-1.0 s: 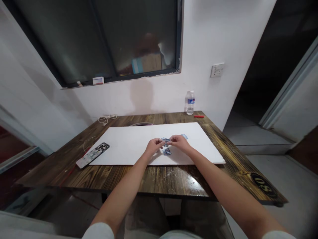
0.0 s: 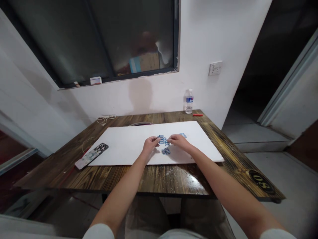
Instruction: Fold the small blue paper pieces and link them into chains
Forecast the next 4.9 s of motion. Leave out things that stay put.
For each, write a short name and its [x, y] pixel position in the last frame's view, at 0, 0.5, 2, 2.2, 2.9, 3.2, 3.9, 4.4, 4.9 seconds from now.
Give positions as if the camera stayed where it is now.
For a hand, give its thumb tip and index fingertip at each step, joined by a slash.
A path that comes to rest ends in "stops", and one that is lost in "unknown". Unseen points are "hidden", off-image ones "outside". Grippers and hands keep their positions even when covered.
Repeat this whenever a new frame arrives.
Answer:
small blue-and-white piece: [166, 142] hidden [167, 139] [166, 140] [175, 137] stops
right hand: [166, 140]/[169, 143] [165, 144]/[169, 145] [166, 138]/[169, 139] [165, 140]/[168, 140] [170, 150]/[172, 146] [173, 155]/[171, 149] [175, 150]/[173, 149] [169, 151]/[169, 150] [167, 148]/[169, 151]

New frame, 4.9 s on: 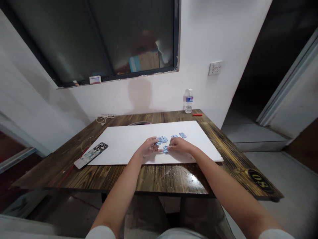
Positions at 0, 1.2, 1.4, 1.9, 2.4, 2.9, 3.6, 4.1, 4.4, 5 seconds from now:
small blue-and-white piece: [158, 141] [159, 143] [160, 143] [156, 138] [150, 136] [157, 138] [163, 139] stops
small blue-and-white piece: [165, 149] [163, 147] [162, 145] [157, 144] stops
left hand: [161, 140]/[159, 141] [162, 142]/[160, 141] [162, 142]/[160, 141] [157, 137]/[154, 138] [151, 133]/[149, 138] [159, 137]/[155, 140] [164, 141]/[162, 142] [165, 143]/[160, 145] [166, 143]/[163, 144] [166, 144]/[163, 143]
right hand: [167, 148]/[169, 150] [173, 147]/[165, 150] [171, 148]/[162, 149] [171, 147]/[163, 140] [168, 148]/[160, 148] [163, 142]/[162, 140] [164, 141]/[167, 144] [164, 140]/[166, 142] [164, 139]/[168, 142] [164, 140]/[166, 141]

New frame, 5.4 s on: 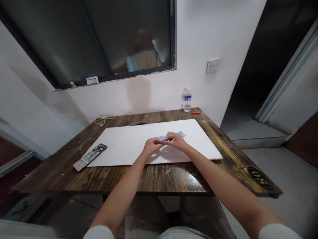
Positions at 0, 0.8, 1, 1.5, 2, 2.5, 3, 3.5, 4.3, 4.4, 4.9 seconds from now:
small blue-and-white piece: [181, 134] [181, 134] [181, 134] [180, 134] [178, 134] [175, 134] [165, 152] [164, 153] [164, 153] [164, 153] hidden
small blue-and-white piece: [174, 137] [174, 137] [174, 137] [174, 137] [174, 137] [174, 137] [174, 137] [173, 138] [169, 148] [168, 149] [166, 152]
left hand: [165, 145]/[162, 145] [157, 137]/[155, 136] stops
right hand: [163, 142]/[164, 142] [166, 141]/[166, 144] [177, 134]/[175, 130] [183, 135]/[181, 136] [185, 134]/[181, 133] [179, 136]/[173, 135] [170, 152]/[164, 155] [173, 140]/[172, 139] [166, 147]/[165, 145] [166, 152]/[165, 149] [169, 146]/[159, 144]

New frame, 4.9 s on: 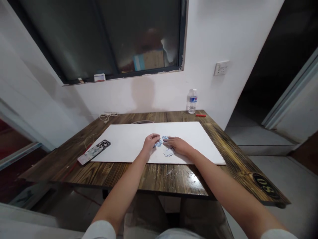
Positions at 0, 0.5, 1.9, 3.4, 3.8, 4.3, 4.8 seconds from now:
small blue-and-white piece: [165, 139] hidden [172, 142] [168, 151] stops
left hand: [161, 137]/[159, 136] [161, 137]/[159, 136] [161, 138]/[160, 136] [157, 141]/[156, 137] [157, 144]/[158, 142] [155, 142]/[158, 141] [153, 141]/[157, 137]

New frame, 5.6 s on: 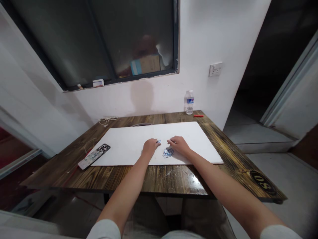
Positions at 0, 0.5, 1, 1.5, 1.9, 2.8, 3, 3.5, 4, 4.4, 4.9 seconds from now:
small blue-and-white piece: [158, 142] [159, 140] [161, 142] [165, 144] [167, 149] hidden hidden hidden hidden hidden hidden
left hand: [160, 144]/[159, 144] [160, 142]/[160, 139] [156, 143]/[160, 140] [162, 145]/[165, 143] [167, 147]/[167, 146] [157, 144]/[161, 141] [164, 149]/[164, 141] [157, 144]/[158, 139] [168, 156]/[173, 149] [159, 145]/[161, 142] [165, 151]/[166, 142]
right hand: [168, 141]/[169, 145] [168, 141]/[169, 146] [168, 142]/[169, 146] [171, 137]/[170, 143] stops

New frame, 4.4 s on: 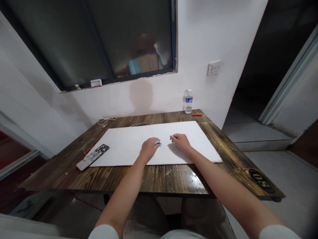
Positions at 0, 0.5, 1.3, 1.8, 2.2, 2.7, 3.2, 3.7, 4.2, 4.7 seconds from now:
left hand: [158, 145]/[160, 142] [164, 151]/[165, 142] [164, 150]/[164, 141] [155, 143]/[156, 141] [166, 153]/[169, 147] [157, 143]/[158, 142] [166, 152]/[168, 144] [161, 145]/[161, 140] [166, 152]/[167, 142] [161, 145]/[160, 140]
right hand: [171, 136]/[171, 141] [171, 136]/[171, 142] [168, 141]/[166, 142] [168, 144]/[170, 147] [171, 140]/[169, 140] [169, 154]/[166, 150] [170, 146]/[170, 143] [172, 151]/[170, 143] [168, 147]/[169, 140] [168, 147]/[168, 142]

